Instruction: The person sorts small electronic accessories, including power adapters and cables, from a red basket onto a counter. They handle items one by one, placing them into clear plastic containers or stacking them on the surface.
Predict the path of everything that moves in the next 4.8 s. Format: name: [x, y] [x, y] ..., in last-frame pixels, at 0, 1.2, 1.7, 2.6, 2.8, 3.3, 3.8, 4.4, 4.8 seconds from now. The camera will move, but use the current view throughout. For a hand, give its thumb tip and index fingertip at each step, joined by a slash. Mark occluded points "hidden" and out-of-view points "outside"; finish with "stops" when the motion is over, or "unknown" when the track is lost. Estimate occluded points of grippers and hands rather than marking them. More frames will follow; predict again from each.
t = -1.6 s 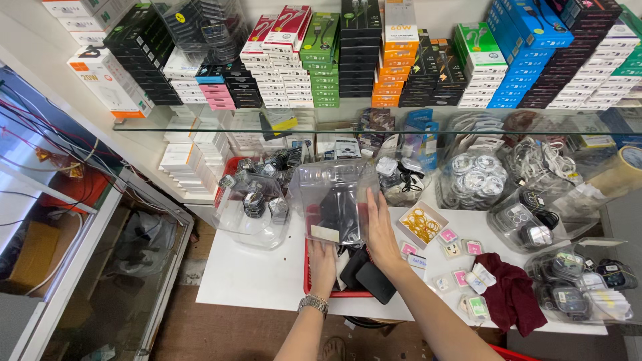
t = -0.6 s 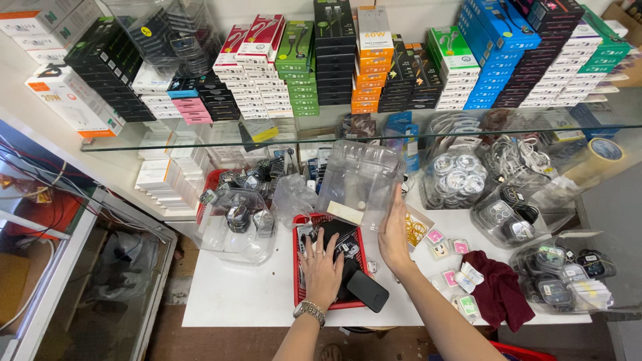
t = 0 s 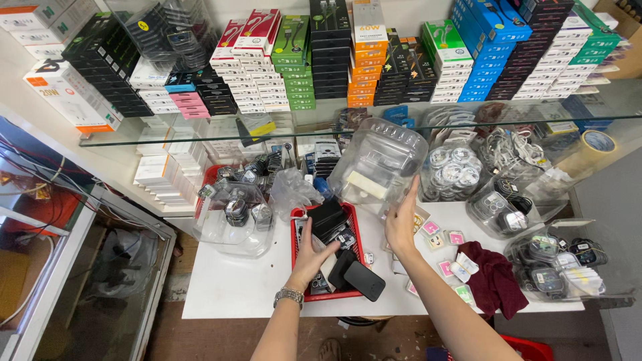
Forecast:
clear plastic container with label: [379, 165] [464, 249] [465, 243] stops
bunch of black lens protector packets: [329, 227] [355, 244] [356, 240] [311, 227] [318, 225] [328, 221] [347, 218] [321, 222] [321, 221]
left hand: [332, 245]/[309, 218] [345, 236]/[346, 230] [349, 234]/[346, 226] [303, 232]/[304, 225] [305, 229]/[307, 223] [317, 221]/[319, 216] [312, 253]/[310, 238] [299, 217]/[304, 201] [302, 215]/[309, 198]
right hand: [394, 208]/[419, 174] [500, 253]/[505, 258] [447, 218]/[456, 198] [353, 212]/[353, 204] [335, 224]/[335, 215] [342, 219]/[337, 213] [354, 212]/[353, 203] [342, 215]/[342, 202] [341, 216]/[340, 206]

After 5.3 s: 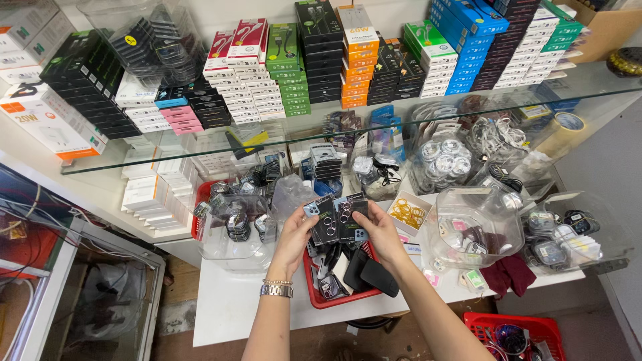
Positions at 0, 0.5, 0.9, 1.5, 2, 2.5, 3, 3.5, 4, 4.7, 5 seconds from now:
bunch of black lens protector packets: [336, 220] [336, 219] [333, 220] [329, 223] [326, 222] [324, 218] [329, 219] [337, 216] [327, 230] [296, 245] [311, 234]
black lens protector packet: hidden hidden [350, 213] [369, 204] [362, 209] [368, 202] [356, 211] hidden hidden hidden hidden
left hand: [317, 216]/[321, 202] [318, 217]/[322, 203] [330, 218]/[333, 210] [326, 216]/[329, 209] [324, 216]/[329, 211] [319, 214]/[323, 208] [319, 211]/[325, 208] [322, 205]/[333, 202] [327, 208]/[337, 209] [288, 219]/[301, 228] [292, 215]/[314, 208]
right hand: [355, 214]/[350, 205] [353, 214]/[352, 203] [354, 210]/[356, 204] [370, 201]/[374, 190] [368, 203]/[363, 194] [372, 198]/[366, 193] [361, 205]/[354, 198] [344, 208]/[344, 196] [325, 254]/[307, 193] [337, 215]/[335, 211] [319, 268]/[314, 256]

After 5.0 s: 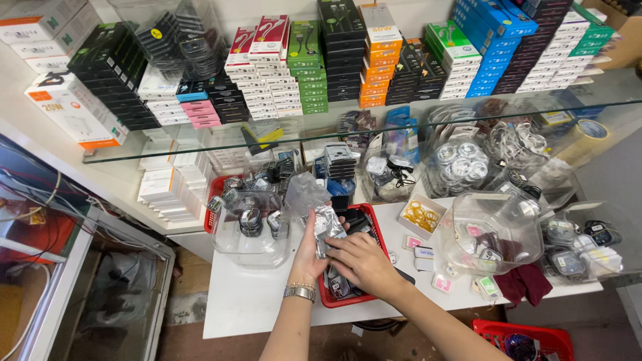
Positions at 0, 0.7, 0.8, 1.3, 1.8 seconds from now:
clear plastic container with label: [493, 232] [493, 232] [493, 232] [498, 226] [475, 248]
bunch of black lens protector packets: [327, 231] [352, 248] [357, 247] [399, 216] [441, 225]
left hand: [308, 211]/[330, 205] [358, 238]/[363, 234] [364, 236]/[369, 233] [407, 214]/[408, 208] [459, 230]/[452, 228]
right hand: [334, 266]/[330, 253] [349, 271]/[351, 219] [360, 279]/[359, 213] [439, 184]/[440, 179] [491, 269]/[484, 262]

